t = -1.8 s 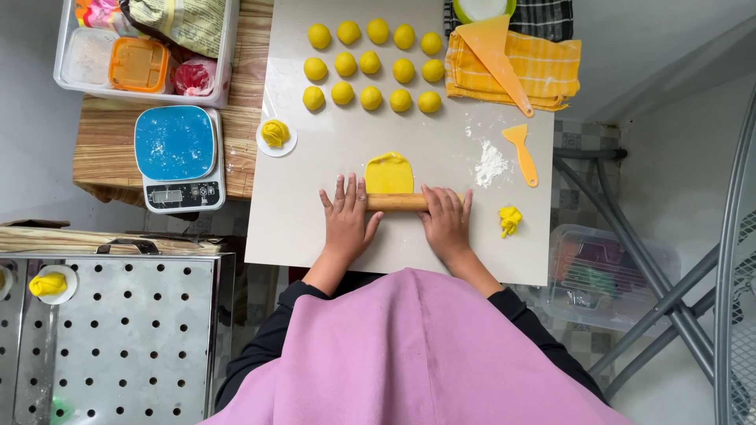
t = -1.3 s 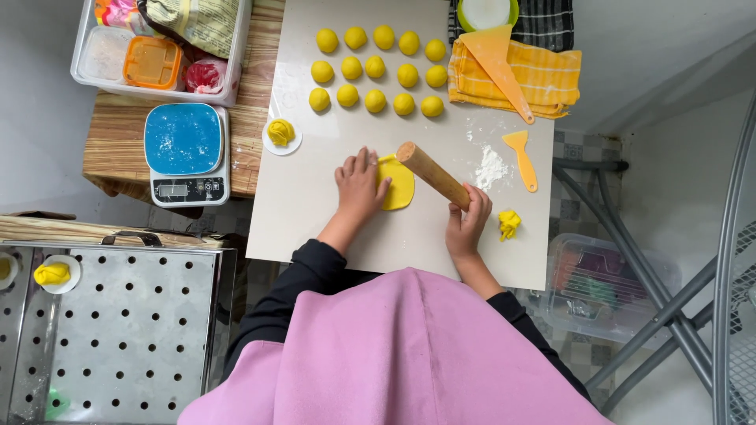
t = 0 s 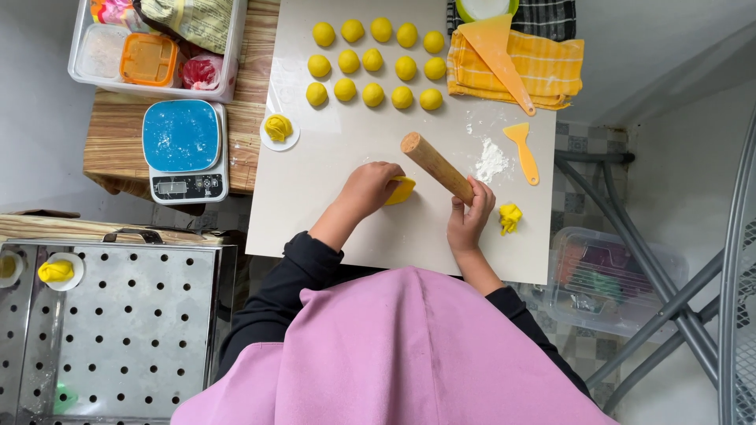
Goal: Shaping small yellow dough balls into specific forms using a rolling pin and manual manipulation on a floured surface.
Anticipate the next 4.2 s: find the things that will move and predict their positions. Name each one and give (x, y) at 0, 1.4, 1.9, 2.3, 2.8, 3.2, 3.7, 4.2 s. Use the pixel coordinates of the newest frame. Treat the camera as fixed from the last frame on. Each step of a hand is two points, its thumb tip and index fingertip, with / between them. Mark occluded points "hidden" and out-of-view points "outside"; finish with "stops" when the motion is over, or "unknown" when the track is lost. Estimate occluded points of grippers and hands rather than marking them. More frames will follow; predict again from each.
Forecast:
wooden rolling pin: (443, 171) (428, 171) (387, 184) (382, 192) (383, 207) (385, 208) (389, 212) (386, 174)
left hand: (394, 182)/(399, 177) (385, 219)/(373, 187) (363, 160)/(357, 137) (362, 156)/(357, 138) (354, 205)/(342, 177) (362, 225)/(348, 199) (370, 222)/(351, 192) (366, 149)/(346, 119)
right hand: (457, 196)/(471, 178) (445, 193)/(458, 176) (407, 204)/(414, 182) (406, 212)/(404, 190) (404, 237)/(398, 217) (411, 217)/(416, 198) (406, 227)/(420, 193) (411, 147)/(417, 119)

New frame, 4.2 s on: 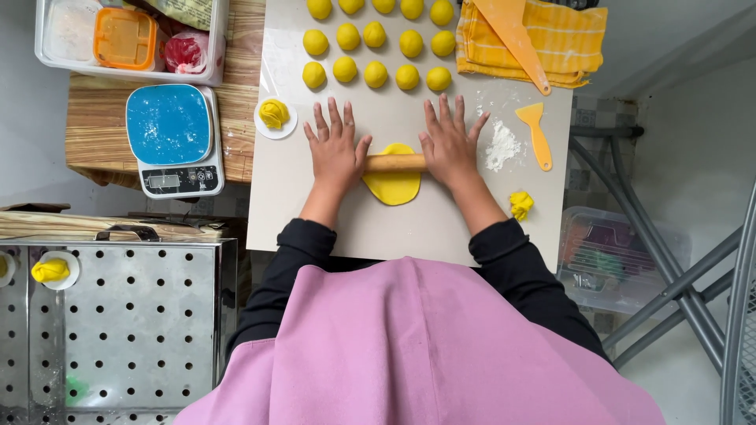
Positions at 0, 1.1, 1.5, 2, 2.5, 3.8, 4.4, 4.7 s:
wooden rolling pin: (393, 163) (390, 162) (378, 152) (380, 161) (406, 182) (405, 252) (421, 200) (427, 160)
flat yellow dough disc: (392, 175) (391, 177) (390, 176) (389, 177) (399, 190) (415, 223) (402, 184) (425, 194)
left hand: (371, 137)/(349, 104) (365, 181)/(355, 154) (363, 161)/(331, 135) (357, 172)/(339, 143) (391, 197)/(393, 168) (414, 196)/(415, 203) (406, 166)/(405, 160) (424, 171)/(427, 162)
right hand: (420, 134)/(426, 103) (411, 169)/(417, 148) (393, 124)/(401, 97) (398, 154)/(402, 120) (413, 195)/(425, 171) (445, 256)/(464, 233) (443, 218)/(457, 191) (442, 180)/(454, 163)

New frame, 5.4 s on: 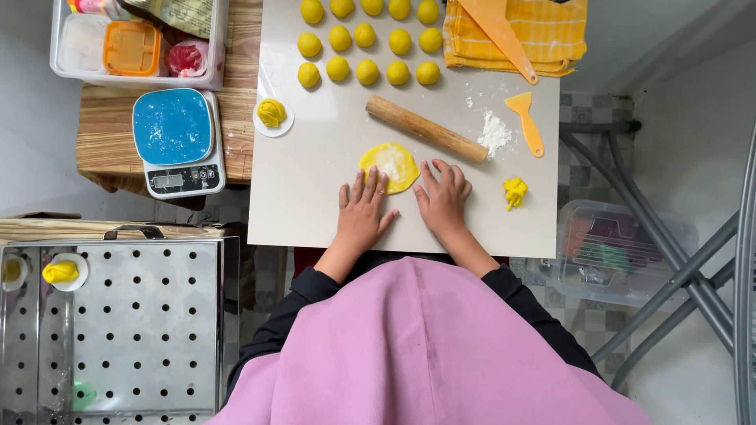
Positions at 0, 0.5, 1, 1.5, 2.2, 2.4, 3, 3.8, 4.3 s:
flat yellow dough disc: (389, 168) (385, 167) (384, 168) (383, 168) (385, 170) (373, 176) stops
left hand: (397, 210)/(384, 176) (398, 214)/(388, 177) (397, 214)/(387, 178) (397, 215)/(387, 178) (386, 197)/(375, 167) (376, 278)/(419, 182) outside/(536, 350) (465, 284)/(482, 209) (358, 191)/(348, 170)
right hand: (416, 185)/(423, 165) (414, 177)/(419, 172) (410, 172)/(412, 168) (403, 187)/(402, 183) (404, 189)/(409, 163) (407, 191)/(414, 170) (406, 193)/(417, 165) (469, 141)/(484, 122) (461, 132)/(486, 121)

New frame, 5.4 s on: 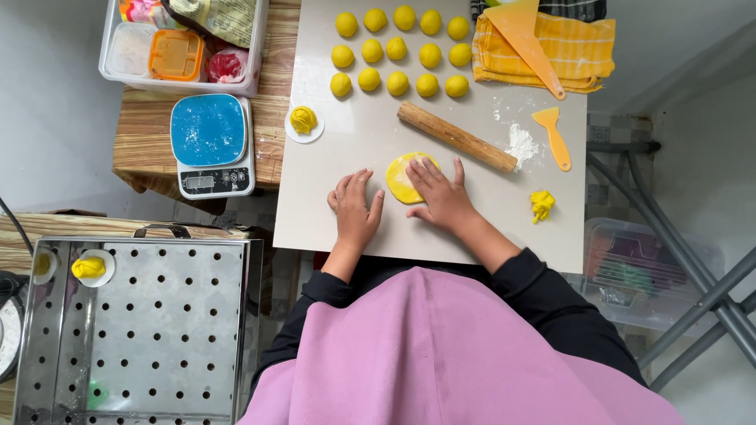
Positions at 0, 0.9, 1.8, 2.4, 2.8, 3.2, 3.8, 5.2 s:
right hand: (405, 219)/(408, 171) (413, 230)/(424, 180) (483, 152)/(507, 123) (502, 153)/(513, 138) (463, 194)/(460, 148) (390, 225)/(397, 169) (410, 231)/(429, 181) (384, 235)/(382, 185)

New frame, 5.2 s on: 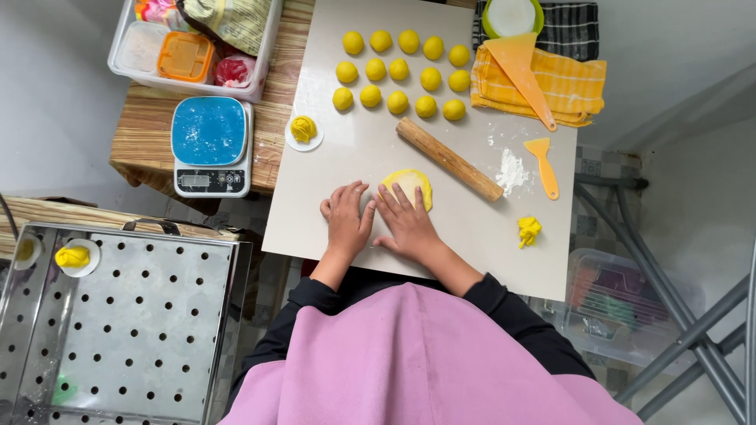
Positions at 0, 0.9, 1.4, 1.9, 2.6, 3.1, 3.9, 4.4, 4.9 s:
left hand: (373, 203)/(367, 186) (374, 202)/(368, 186) (396, 222)/(391, 200) (401, 229)/(394, 195) (407, 221)/(393, 187) (409, 219)/(398, 186) (404, 187)/(398, 168) (408, 191)/(409, 168) (412, 193)/(417, 171)
right hand: (372, 247)/(374, 198) (380, 253)/(382, 203) (400, 217)/(425, 181) (403, 212)/(429, 180) (406, 204)/(427, 177) (407, 201)/(425, 175) stops

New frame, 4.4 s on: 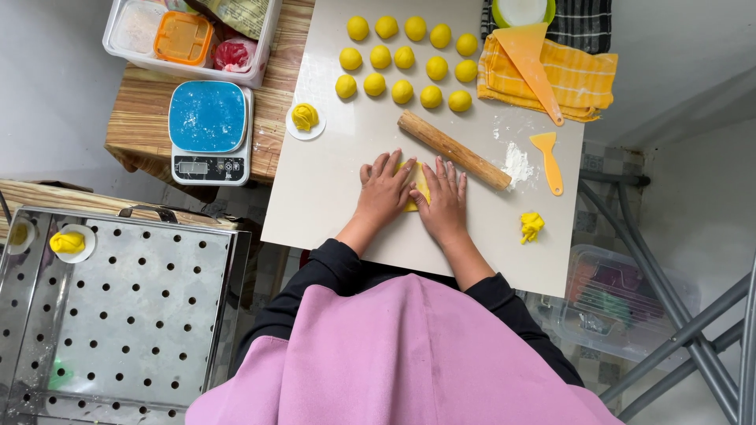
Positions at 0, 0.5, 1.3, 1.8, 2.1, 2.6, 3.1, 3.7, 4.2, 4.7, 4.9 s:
left hand: (412, 185)/(414, 161) (416, 187)/(422, 165) (419, 187)/(417, 159) (417, 189)/(419, 161) (420, 195)/(420, 166) (424, 203)/(425, 168) (424, 204)/(428, 172) (422, 205)/(426, 180) (425, 206)/(425, 175) stops
right hand: (409, 193)/(424, 166) (409, 193)/(426, 165) (411, 194)/(424, 166) (410, 198)/(429, 165) (411, 204)/(432, 171) (408, 216)/(431, 178) stops

